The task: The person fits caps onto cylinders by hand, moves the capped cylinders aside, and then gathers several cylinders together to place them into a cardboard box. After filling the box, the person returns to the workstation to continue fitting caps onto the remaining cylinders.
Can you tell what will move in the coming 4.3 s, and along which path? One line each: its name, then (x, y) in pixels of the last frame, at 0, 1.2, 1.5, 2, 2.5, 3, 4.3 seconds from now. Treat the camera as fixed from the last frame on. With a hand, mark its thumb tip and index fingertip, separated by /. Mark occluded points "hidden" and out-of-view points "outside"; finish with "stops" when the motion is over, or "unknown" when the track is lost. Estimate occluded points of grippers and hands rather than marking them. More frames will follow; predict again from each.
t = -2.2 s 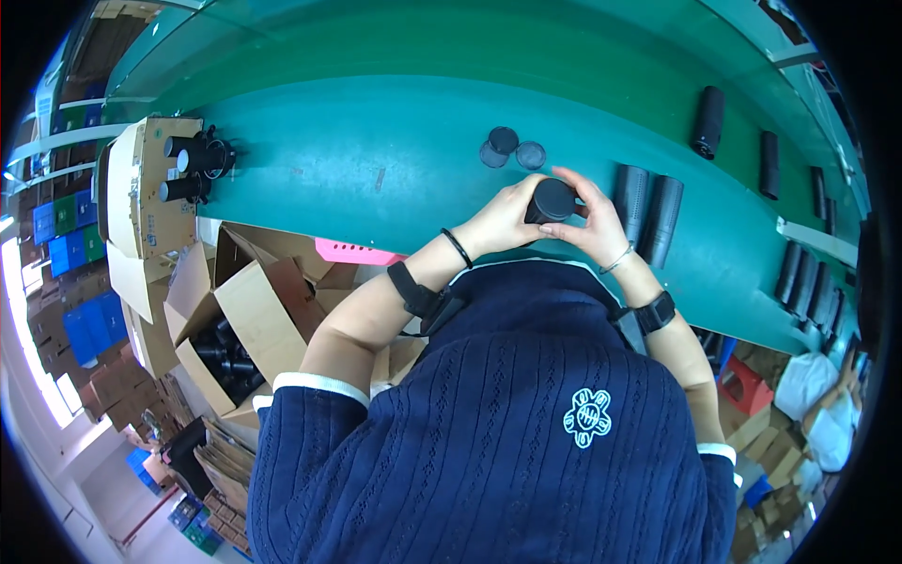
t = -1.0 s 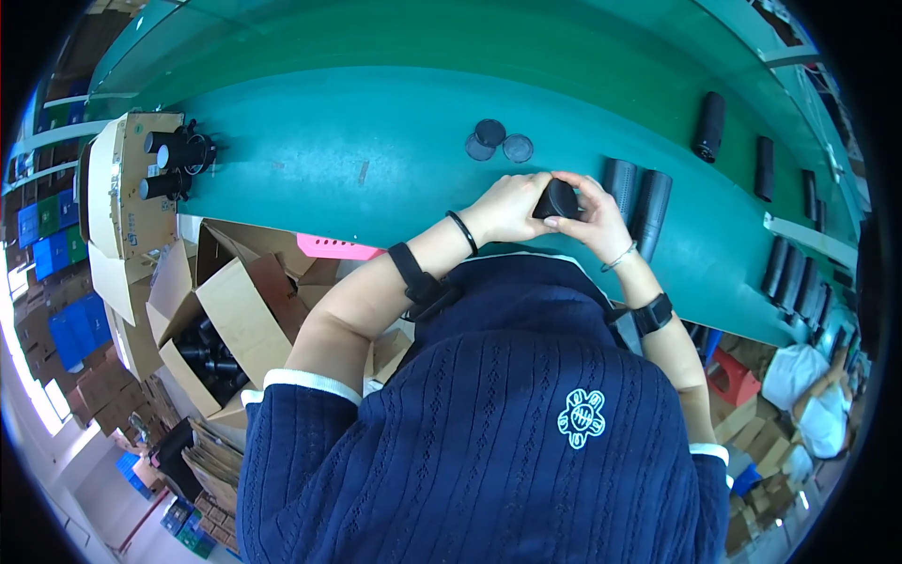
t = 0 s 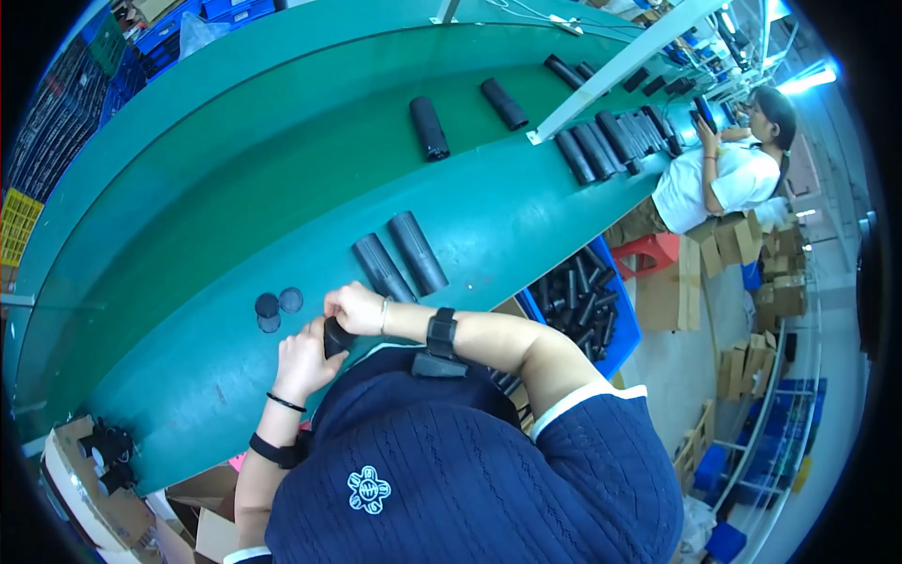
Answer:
black cylinder with cap: (337, 337) (260, 372) (246, 361) (235, 366) (234, 361) (238, 370) (245, 371)
left hand: (340, 356)/(322, 320) (343, 349)/(311, 312) (332, 336)/(292, 304) (311, 340)/(298, 310) (321, 345)/(300, 311) (329, 351)/(298, 322) (328, 355)/(297, 322)
right hand: (337, 318)/(328, 316) (337, 350)/(303, 316) (324, 342)/(296, 298) (315, 328)/(290, 307) (315, 333)/(295, 308) (320, 363)/(296, 319) (326, 356)/(292, 322)

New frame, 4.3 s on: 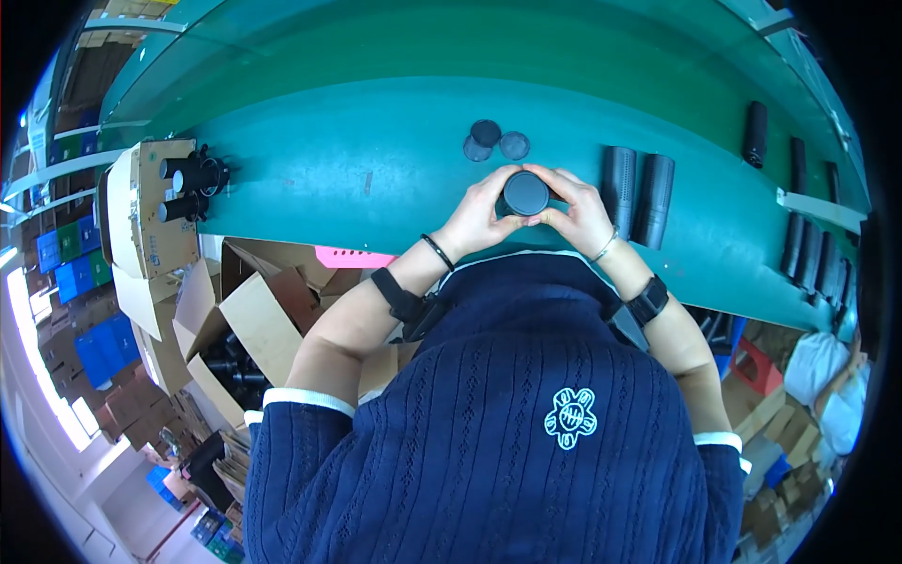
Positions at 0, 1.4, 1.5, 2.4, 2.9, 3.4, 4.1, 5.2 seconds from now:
black cylinder with cap: (524, 195) (745, 82) stops
black cylinder with cap: (617, 190) (581, 170) (585, 171) (579, 173) (572, 164) (593, 171) (576, 167) (697, 80)
left hand: (533, 222)/(525, 170) (576, 204)/(590, 155) (576, 203)/(587, 150) (596, 180)/(590, 151) (588, 159)/(580, 133) (604, 201)/(611, 147) (595, 174)/(589, 134) (543, 139)/(549, 139)
right hand: (534, 223)/(527, 167) (633, 136)/(623, 138) (615, 161)/(603, 159) (603, 167)/(590, 148) (599, 157)/(592, 126) (572, 206)/(581, 155) (599, 180)/(596, 147) (691, 94)/(712, 84)

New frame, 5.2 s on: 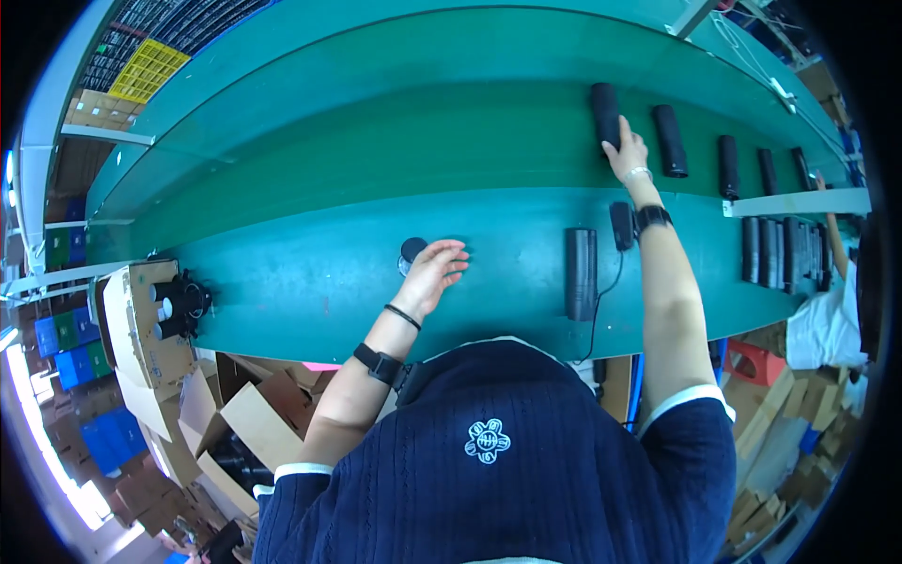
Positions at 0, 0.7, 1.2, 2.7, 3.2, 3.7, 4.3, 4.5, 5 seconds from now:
black cylinder with cap: (606, 118) (632, 115) (632, 115) (632, 115) (632, 115) (632, 115) (632, 115) (632, 115) hidden
black cylinder with cap: (581, 274) (494, 290) (471, 283) (488, 252) (543, 108) (554, 114) stops
left hand: (453, 251)/(460, 247) (502, 319)/(501, 265) (471, 277)/(480, 249) (486, 284)/(467, 224) (413, 278)/(412, 260) (513, 333)/(522, 328) (568, 389)/(567, 389) (557, 356)/(557, 356) (554, 377)/(552, 372)
right hand: (599, 140)/(619, 118) (516, 289)/(505, 265) (495, 265)/(484, 254) (508, 268)/(512, 227) (546, 138)/(573, 111) (575, 426)/(576, 425) (536, 438)/(538, 435) (540, 425)/(540, 424) (540, 402)/(550, 406)

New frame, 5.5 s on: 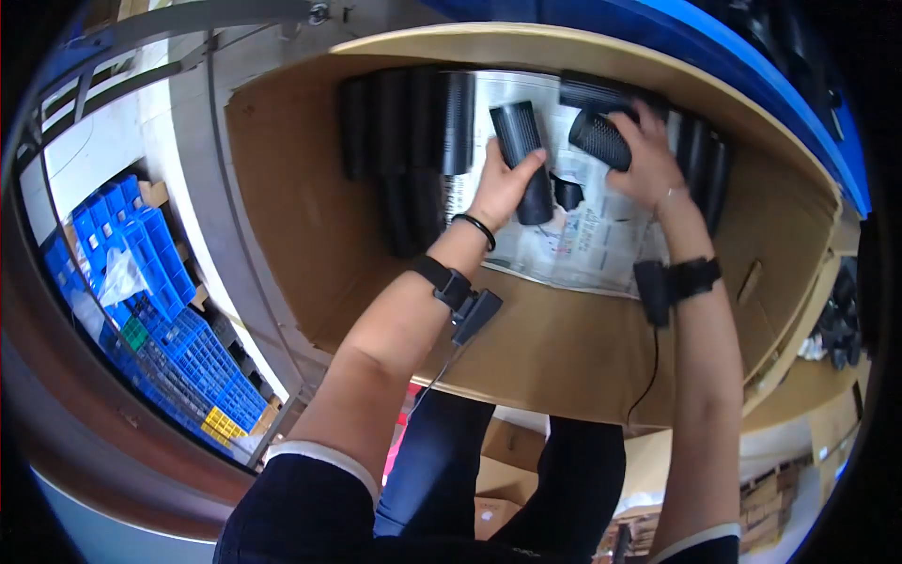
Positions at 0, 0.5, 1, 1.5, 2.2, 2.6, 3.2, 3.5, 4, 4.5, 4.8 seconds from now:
bunch of black cylinders: (406, 124) (406, 124) (427, 131) (419, 126) (451, 148) (534, 292) hidden hidden (139, 521) (151, 511) (148, 534)
black textured cylinder: (523, 161) (377, 139) (370, 142) (388, 130) hidden hidden hidden hidden hidden hidden hidden
black textured cylinder: (603, 141) (566, 128) (463, 128) (441, 121) (460, 154) (559, 318) hidden outside (130, 480) (152, 460) (166, 487)
black textured cylinder: hidden hidden hidden hidden hidden hidden hidden hidden (173, 489) (201, 497) (204, 513)
left hand: (544, 152)/(518, 140) (380, 122)/(356, 115) (378, 125)/(352, 101) (363, 115)/(376, 118) (402, 133)/(407, 117) (490, 290)/(493, 224) unknown
right hand: (618, 171)/(614, 120) (585, 163)/(566, 80) (467, 128)/(515, 75) (448, 118)/(464, 82) (484, 134)/(485, 89) (602, 318)/(607, 205) unknown

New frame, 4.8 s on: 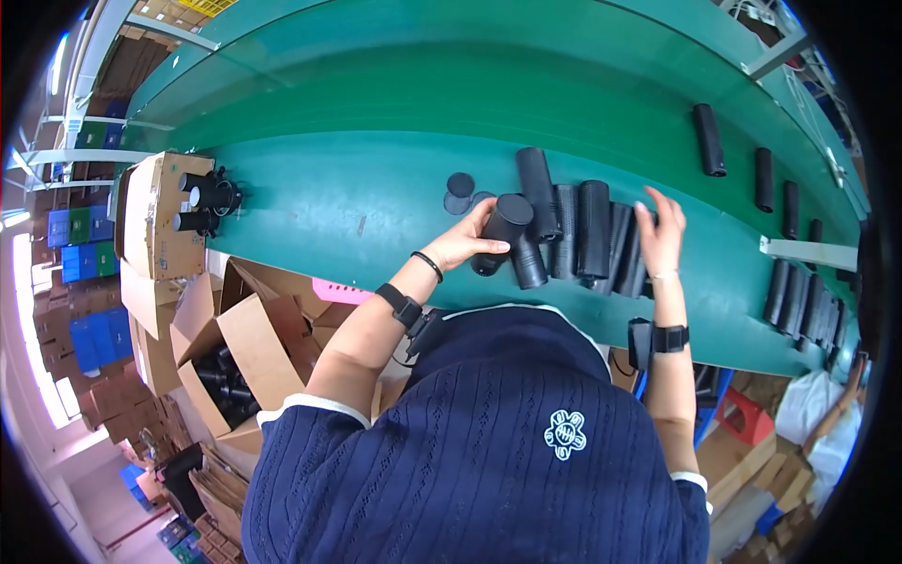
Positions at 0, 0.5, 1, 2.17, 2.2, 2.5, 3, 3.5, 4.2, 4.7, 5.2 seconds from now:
black textured cylinder: (537, 193) (526, 181) (516, 173) stops
black textured cylinder: (502, 233) (431, 238) (419, 236) (513, 167) (515, 165) (522, 140) (449, 179) (433, 194) (448, 186) (443, 183) (342, 205)
left hand: (509, 249)/(510, 202) (463, 233)/(460, 196) (464, 219)/(475, 204) (521, 211)/(543, 161) (521, 210)/(543, 160) (523, 191)/(529, 140) (488, 183)/(512, 155) (487, 201)/(502, 176) (500, 230)/(504, 167) (496, 219)/(494, 163) (403, 220)/(387, 185)
right hand: (637, 211)/(649, 190) (517, 205)/(516, 179) (475, 212)/(468, 200) (575, 189)/(567, 155) (581, 184)/(570, 153) (587, 175)/(572, 139) (503, 198)/(500, 155) (509, 197)/(497, 163) (491, 233)/(497, 161) (482, 224)/(492, 156) (391, 224)/(384, 179)

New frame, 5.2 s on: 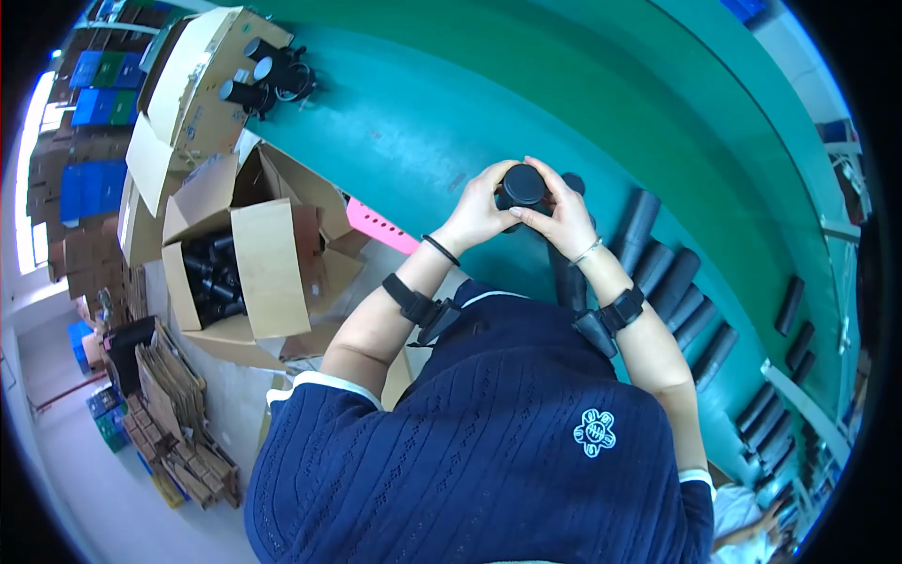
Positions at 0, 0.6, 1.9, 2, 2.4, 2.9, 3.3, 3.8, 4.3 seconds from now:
black textured cylinder: (634, 230) (634, 230) (634, 230) (634, 230) (634, 230) (634, 230) (630, 235) (642, 252) (644, 255)
black textured cylinder: (521, 189) (507, 198) (506, 204) (503, 202) (561, 218) (655, 227) (765, 245) (761, 254) (761, 254)
left hand: (528, 211)/(525, 166) (516, 215)/(515, 172) (516, 225)/(510, 181) (514, 225)/(508, 179) (566, 252)/(575, 196) (639, 256)/(651, 196) (645, 239)/(627, 183) (629, 270)/(655, 236) (654, 277)/(656, 232)
right hand: (517, 211)/(527, 160) (526, 201)/(517, 168) (504, 234)/(514, 175) (505, 237)/(518, 168) (572, 239)/(583, 187) (673, 247)/(693, 216) (751, 259)/(770, 261) (682, 248)/(673, 233) (667, 256)/(664, 239)

